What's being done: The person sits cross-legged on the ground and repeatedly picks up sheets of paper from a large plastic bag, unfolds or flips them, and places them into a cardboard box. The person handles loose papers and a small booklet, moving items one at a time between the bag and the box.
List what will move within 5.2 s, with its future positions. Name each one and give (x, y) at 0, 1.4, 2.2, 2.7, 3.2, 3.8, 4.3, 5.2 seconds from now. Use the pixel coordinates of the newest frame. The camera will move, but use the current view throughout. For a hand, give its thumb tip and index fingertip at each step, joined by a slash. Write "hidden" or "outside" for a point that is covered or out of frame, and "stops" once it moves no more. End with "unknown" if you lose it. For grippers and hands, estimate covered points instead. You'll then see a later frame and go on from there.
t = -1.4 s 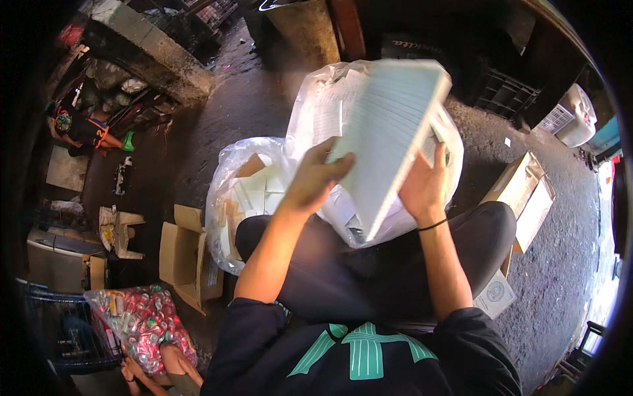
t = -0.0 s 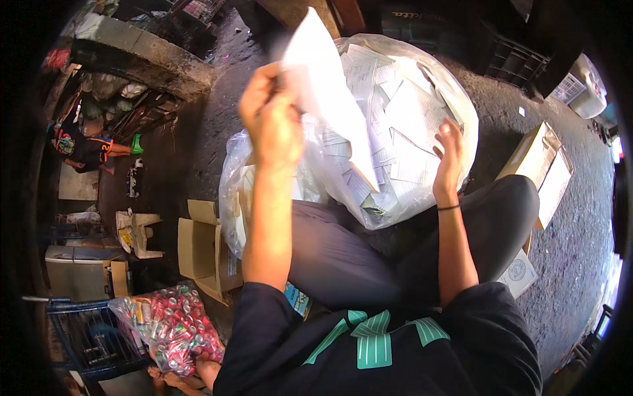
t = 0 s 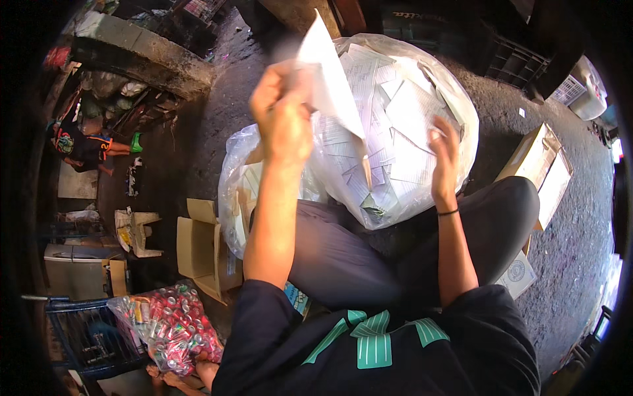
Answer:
lined notebook without cover: (334, 89) (377, 173) (381, 158) (378, 155) (378, 152) (392, 148) (383, 150) (391, 126)
white notebook page: hidden hidden hidden hidden hidden hidden (443, 157) (466, 79)
left hand: (299, 74)/(300, 65) (394, 127)/(382, 130) (374, 137)/(371, 132) (365, 136)/(375, 123) (379, 144)/(378, 136) (371, 136)/(377, 128) (377, 140)/(381, 138) (365, 150)/(349, 132)
right hand: (433, 134)/(435, 117) (391, 106)/(400, 107) (394, 125)/(384, 119) (401, 102)/(401, 108) (386, 98)/(397, 109) (412, 135)/(394, 125) (404, 104)/(401, 87) (494, 25)/(492, 34)

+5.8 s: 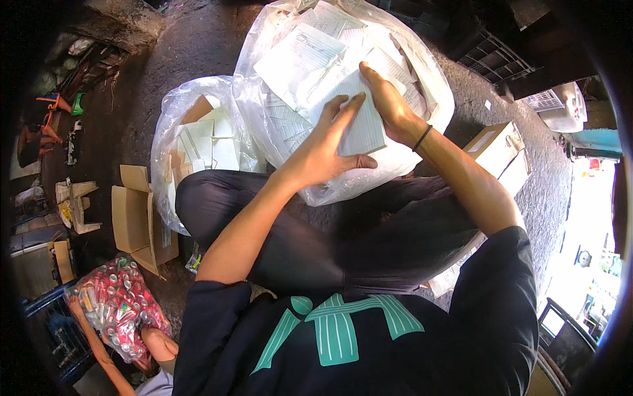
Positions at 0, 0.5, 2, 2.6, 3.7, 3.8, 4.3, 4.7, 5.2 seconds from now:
lined notebook without cover: (351, 114) (347, 123) (312, 116) (317, 119) (344, 126) (352, 127) (348, 142) (351, 140) (344, 161)
curled notebook page: hidden hidden hidden hidden hidden hidden hidden (413, 133) (419, 23)
left hand: (373, 164)/(362, 95) (362, 152)/(353, 90) (306, 94)/(302, 65) (291, 86)/(304, 62) (310, 121)/(317, 92) (318, 123)/(323, 97) (321, 124)/(324, 99) (303, 111)/(346, 86) (313, 144)/(317, 126)
right hand: (365, 62)/(349, 77) (358, 60)/(340, 68) (320, 141)/(311, 94) (326, 138)/(314, 96) (409, 44)/(402, 34) (401, 49)/(397, 34) (335, 93)/(344, 89) (387, 37)/(363, 59) outside

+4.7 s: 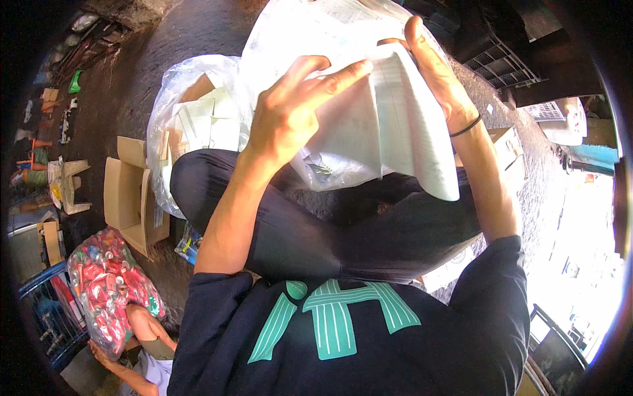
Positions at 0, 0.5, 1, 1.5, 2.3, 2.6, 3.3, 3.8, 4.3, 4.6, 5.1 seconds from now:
lined notebook without cover: (361, 124) (346, 147) (349, 146) (323, 132) (334, 124) (274, 112) (298, 88) (367, 112) (354, 112) (356, 112) (348, 121)
curled notebook page: (420, 124) (434, 19) (341, 47) hidden hidden hidden hidden hidden hidden hidden hidden
left hand: (313, 91)/(363, 68) (316, 128)/(321, 111) (315, 144)/(321, 127) (331, 169)/(339, 151) (299, 101)/(305, 111) (221, 96)/(235, 97) (233, 83)/(244, 78) (363, 140)/(359, 91) (360, 134)/(363, 105) (359, 142)/(366, 107) (335, 103)/(340, 97)
right hand: (406, 27)/(379, 45) (489, 0)/(503, 1) (368, 106)/(374, 101) (272, 67)/(273, 47) (328, 66)/(338, 39) (316, 92)/(316, 62) (396, 92)/(361, 98) (417, 125)/(378, 100) (409, 125)/(371, 103) (403, 122)/(371, 102) (373, 116)/(368, 110)

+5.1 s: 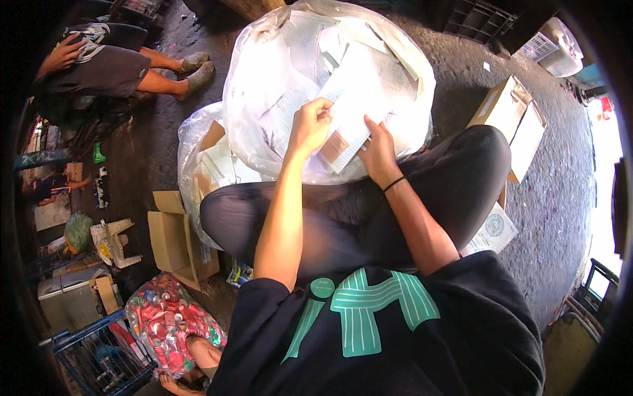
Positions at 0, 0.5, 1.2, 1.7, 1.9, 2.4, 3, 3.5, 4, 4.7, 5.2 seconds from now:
lined notebook without cover: (348, 127) (333, 122) (353, 136) (353, 133) (354, 134) (346, 129) (371, 119) (372, 117) (378, 122) (330, 117) (326, 116)
white notebook page: hidden (292, 63) (277, 83) (277, 83) (277, 83) hidden hidden hidden hidden hidden hidden
notebook page with tan patch: hidden hidden hidden hidden hidden (274, 52) (301, 69) (301, 69) (301, 69) hidden hidden
left hand: (330, 114)/(333, 107) (255, 59)/(264, 53) (346, 140)/(342, 118) (358, 144)/(337, 105) (339, 126)/(332, 110) (218, 49)/(217, 41) (375, 113)/(370, 104) (365, 114)/(348, 103) (363, 123)/(347, 103) (216, 69)/(217, 69) (266, 114)/(256, 111)
right hand: (368, 115)/(365, 110) (342, 95)/(370, 71) (370, 114)/(365, 116) (374, 109)/(366, 114) (372, 109)/(365, 113) (384, 107)/(374, 111) (381, 102)/(373, 96) (393, 100)/(364, 94) (388, 106)/(368, 98) (395, 103)/(397, 104) (357, 119)/(369, 116)

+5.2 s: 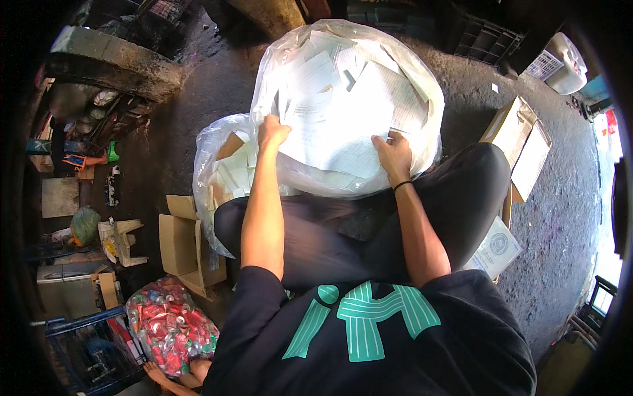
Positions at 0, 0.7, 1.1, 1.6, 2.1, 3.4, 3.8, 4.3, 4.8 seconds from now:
lined notebook without cover: (346, 134) (353, 146) (358, 142) (357, 136) (359, 138) (381, 111) (378, 126) (360, 137) (361, 141)
handwritten notebook page: hidden (332, 87) (347, 69) (342, 70) (342, 70) hidden hidden hidden hidden
white notebook page: hidden hidden hidden hidden hidden (320, 117) (294, 110) (317, 83) (317, 83)
left hand: (288, 127)/(279, 124) (296, 89)/(290, 83) (331, 88)/(316, 76) (363, 146)/(357, 116) (312, 114)/(315, 107) (309, 108)/(307, 90) (261, 108)/(265, 101) (375, 171)/(362, 125) (368, 166)/(359, 123)
right hand: (375, 139)/(387, 136) (379, 145)/(387, 146) (385, 138)/(387, 142) (363, 131)/(362, 125) (383, 127)/(392, 122) (417, 127)/(432, 127) (359, 132)/(357, 129) (387, 122)/(363, 114) (385, 121)/(356, 117)

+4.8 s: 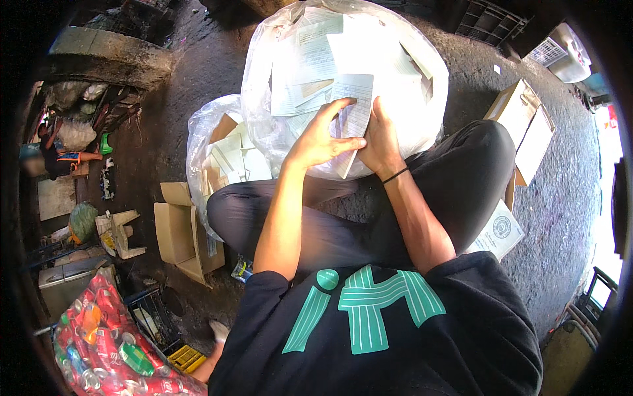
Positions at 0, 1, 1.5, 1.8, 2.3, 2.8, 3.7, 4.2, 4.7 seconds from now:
lined notebook without cover: (353, 119) (330, 130) (347, 133) (351, 129) (369, 117) (375, 119) (350, 119) (354, 135) (354, 135)
white notebook page: hidden (280, 49) (314, 80) hidden hidden hidden hidden hidden hidden
handwritten notebook page: hidden hidden hidden (302, 117) (273, 21) (295, 91) (295, 91) hidden hidden
creased white paper sheet: hidden hidden hidden hidden hidden hidden outside (317, 73) (329, 79)
large clear plastic bag of paper: (344, 89) (344, 89) (344, 89) (344, 89) (344, 89) (344, 89) (344, 89) (331, 88) (356, 98)
left hand: (362, 144)/(351, 100) (233, 73)/(233, 52) (345, 124)/(330, 129) (292, 93)/(288, 102) (280, 47)/(274, 45) (360, 101)/(361, 68) (368, 120)/(370, 99) (257, 127)/(250, 121) (196, 141)/(189, 138)
right hand: (378, 97)/(347, 93) (372, 109)/(367, 108) (398, 102)/(376, 103) (420, 98)/(395, 96) (395, 103)/(401, 105) (429, 91)/(412, 84) outside (327, 96)/(336, 70) (479, 57)/(479, 40)

